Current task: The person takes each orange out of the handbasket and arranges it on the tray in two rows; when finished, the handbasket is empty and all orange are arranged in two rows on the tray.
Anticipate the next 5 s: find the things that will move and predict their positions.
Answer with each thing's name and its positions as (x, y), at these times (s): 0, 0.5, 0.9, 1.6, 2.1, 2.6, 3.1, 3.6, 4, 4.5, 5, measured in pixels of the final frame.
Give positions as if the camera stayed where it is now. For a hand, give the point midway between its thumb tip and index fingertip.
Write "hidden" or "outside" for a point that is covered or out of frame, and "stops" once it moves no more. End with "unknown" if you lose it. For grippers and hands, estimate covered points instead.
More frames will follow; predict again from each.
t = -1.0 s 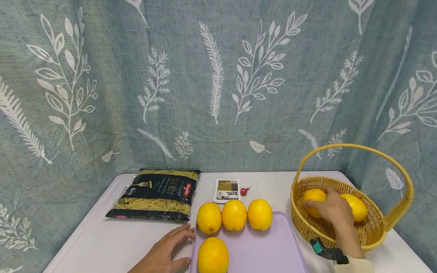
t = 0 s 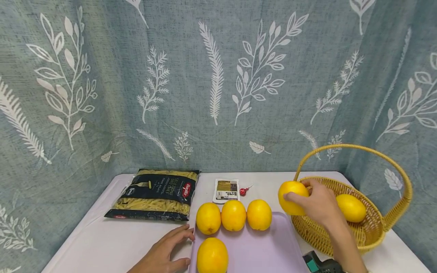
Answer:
orange: (294, 198) (263, 215) (249, 235) (237, 252) (242, 253) stops
right hand: (282, 187) (251, 207) (237, 225) (225, 241) (235, 233) (249, 217) (275, 194) (303, 183) (320, 184) (328, 188) (327, 200)

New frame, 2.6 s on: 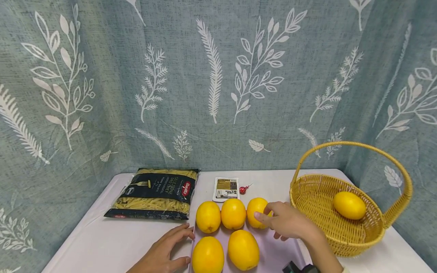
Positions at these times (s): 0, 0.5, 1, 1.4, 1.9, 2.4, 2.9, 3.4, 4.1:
orange: (350, 206) (350, 206) (350, 206) (350, 206) (347, 202) (344, 211) (344, 211) (340, 204) (317, 197)
right hand: (249, 215) (274, 192) (303, 180) (319, 182) (328, 185) (327, 197) (327, 198) (324, 188) (298, 182)

